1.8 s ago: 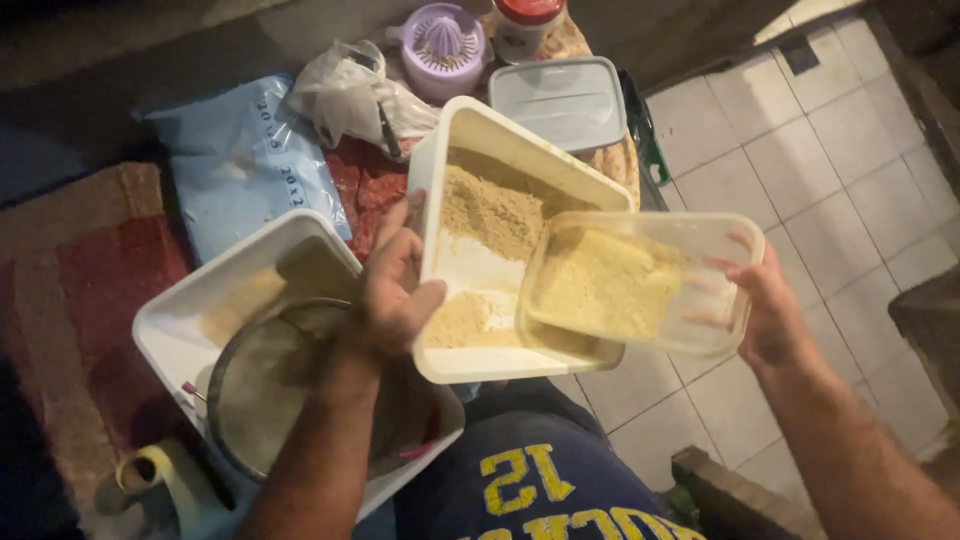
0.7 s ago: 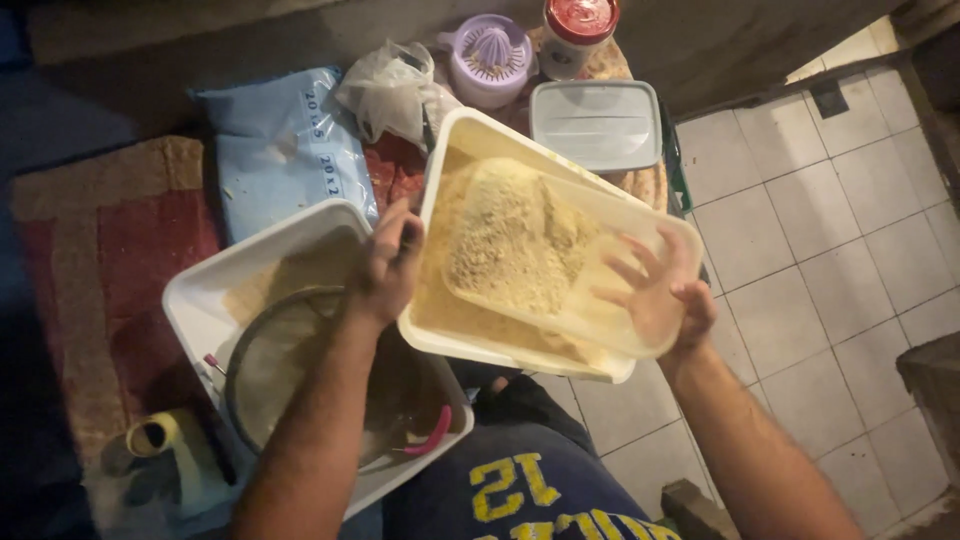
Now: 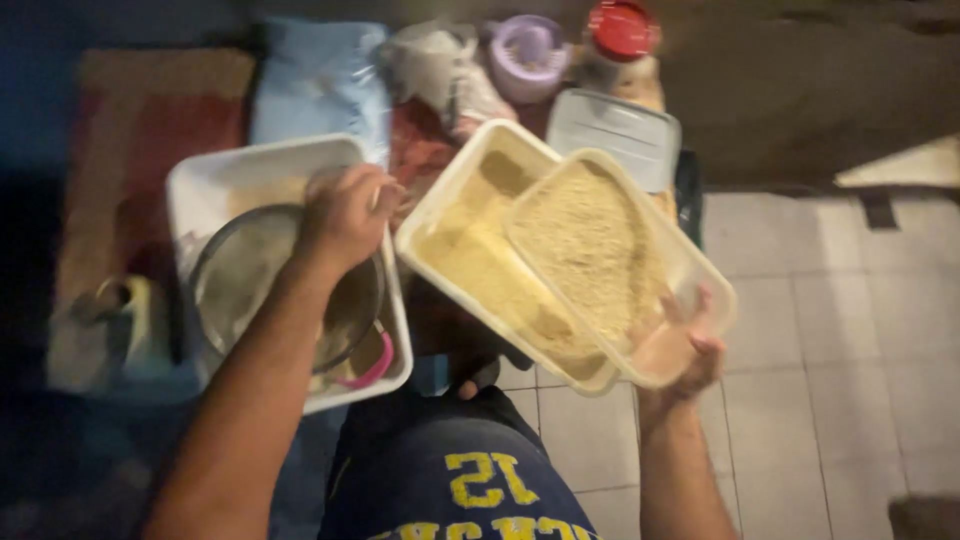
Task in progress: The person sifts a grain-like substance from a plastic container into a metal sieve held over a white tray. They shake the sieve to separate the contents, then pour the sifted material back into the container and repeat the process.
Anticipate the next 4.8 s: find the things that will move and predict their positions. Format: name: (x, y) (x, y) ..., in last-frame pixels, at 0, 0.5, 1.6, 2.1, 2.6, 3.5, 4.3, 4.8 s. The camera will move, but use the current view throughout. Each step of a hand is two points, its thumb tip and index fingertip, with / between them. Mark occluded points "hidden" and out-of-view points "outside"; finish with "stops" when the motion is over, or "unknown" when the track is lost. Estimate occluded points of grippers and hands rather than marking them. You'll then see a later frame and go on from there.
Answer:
clear plastic container: (619, 267) (498, 277) (248, 289) (242, 295) (576, 237) (538, 268) stops
left hand: (396, 195)/(390, 188) (212, 309)/(187, 290) (216, 323)/(197, 295) (140, 406)/(131, 377) (289, 497)/(289, 465) (243, 235)/(225, 229) (186, 281)/(179, 314) (180, 308)/(176, 349)
right hand: (697, 340)/(706, 288) (569, 308)/(596, 234) (197, 391)/(86, 331) (181, 444)/(100, 400) (598, 315)/(653, 275) (359, 356)/(383, 349) (390, 279)/(395, 270) (392, 266)/(396, 257)

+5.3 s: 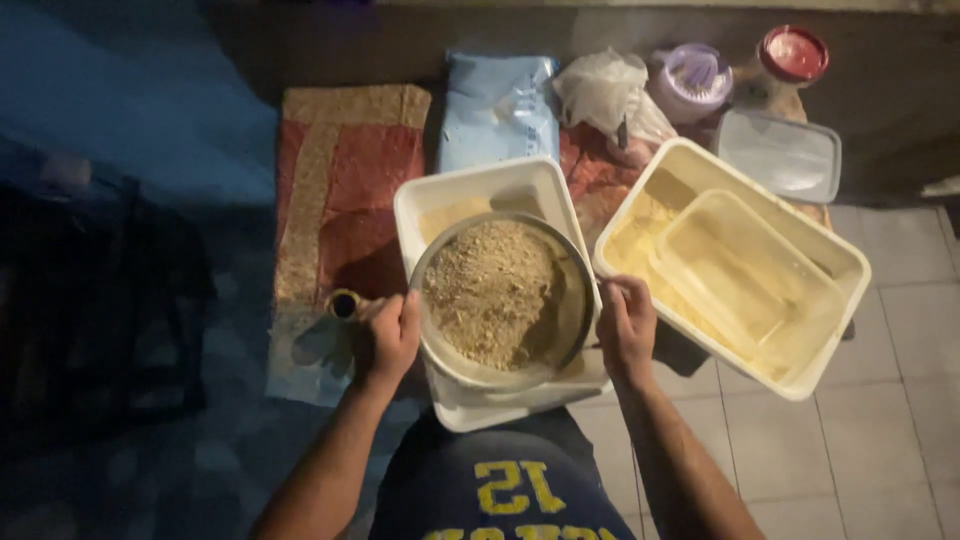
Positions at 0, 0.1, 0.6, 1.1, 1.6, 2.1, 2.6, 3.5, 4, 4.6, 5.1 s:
metal sieve with pink handle: (504, 301) (504, 302) (504, 299) (510, 304) (515, 302) (512, 299) (515, 299) (517, 294) (513, 295) (513, 286) (513, 283)
left hand: (415, 289)/(404, 328) (418, 289)/(406, 325) (416, 293)/(409, 332) (422, 297)/(414, 333) (425, 295)/(420, 330) (421, 293)/(420, 330) (417, 291)/(420, 329) (422, 278)/(424, 313) (416, 279)/(419, 314) stops
right hand: (613, 286)/(611, 278) (611, 285)/(609, 279) (612, 274)/(609, 268) (614, 272)/(611, 268) (623, 276)/(619, 268) (622, 276)/(619, 268) (624, 280)/(620, 273) (623, 267)/(620, 261) stops

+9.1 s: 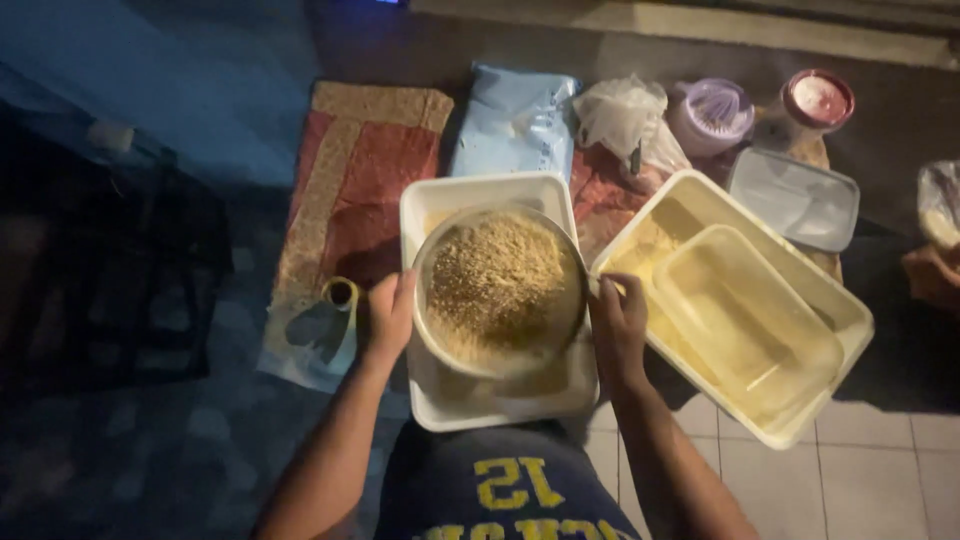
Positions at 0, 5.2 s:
left hand: (409, 274)/(405, 309) (730, 38)/outside

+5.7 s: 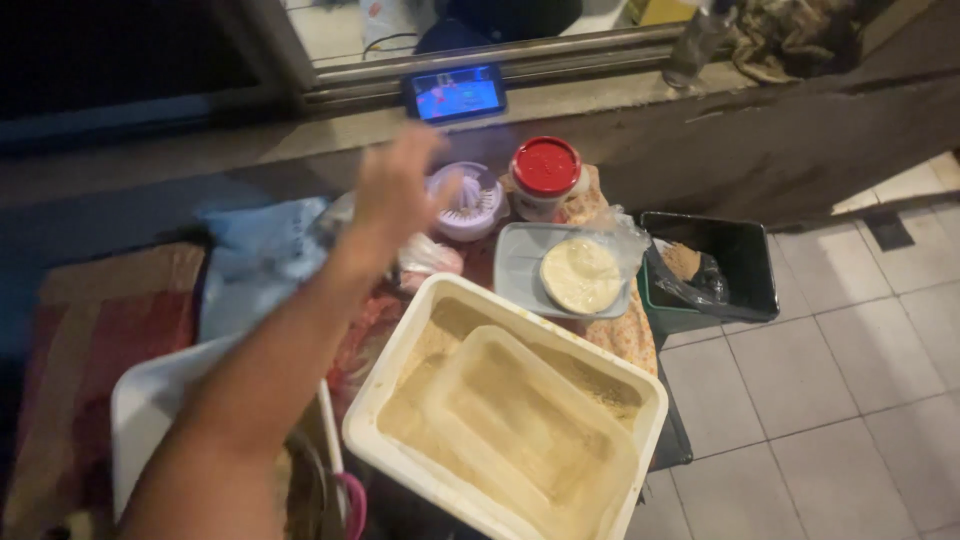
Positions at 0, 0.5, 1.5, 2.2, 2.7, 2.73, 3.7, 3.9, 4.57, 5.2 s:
metal sieve with pink handle: (305, 488) (305, 488) (306, 450) (307, 456) (309, 457) (310, 454) (301, 461) (304, 453) (314, 451) (299, 446)
left hand: (460, 177)/(446, 140) (100, 500)/(73, 475) (113, 503)/(119, 527) (118, 522)/outside (92, 520)/(113, 539) (100, 514)/(118, 535) (78, 532)/outside (94, 508)/(118, 526) (110, 509)/(128, 530) (107, 498)/(110, 532)

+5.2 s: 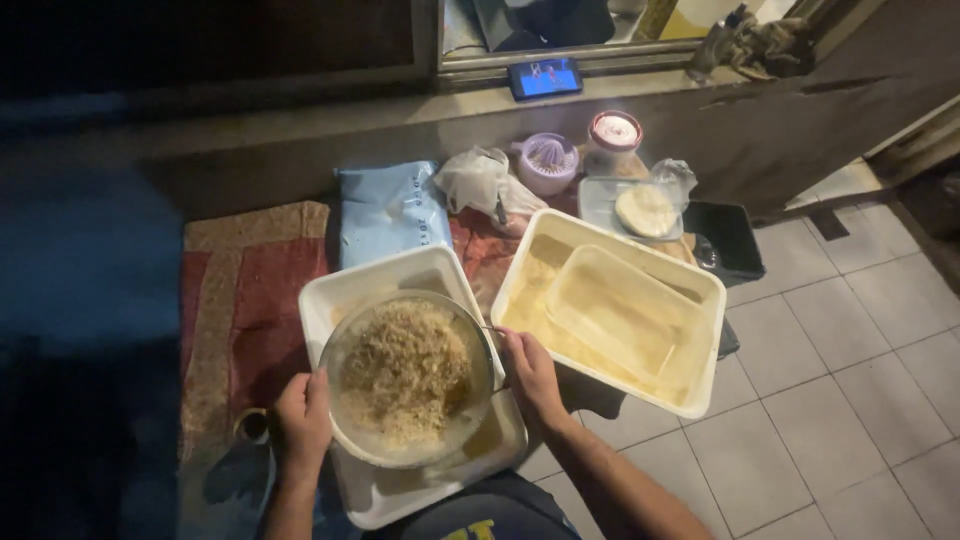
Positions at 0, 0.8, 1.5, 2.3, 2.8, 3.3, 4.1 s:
left hand: (319, 374)/(317, 405) (311, 375)/(311, 407) (313, 372)/(325, 386) (309, 375)/(320, 394) (313, 382)/(322, 405) (310, 388)/(320, 402) (318, 372)/(327, 393)
right hand: (509, 332)/(492, 336) (502, 332)/(486, 334) (508, 325)/(497, 340) (509, 328)/(496, 349) (510, 345)/(499, 356) (508, 343)/(499, 355) (522, 330)/(506, 342)

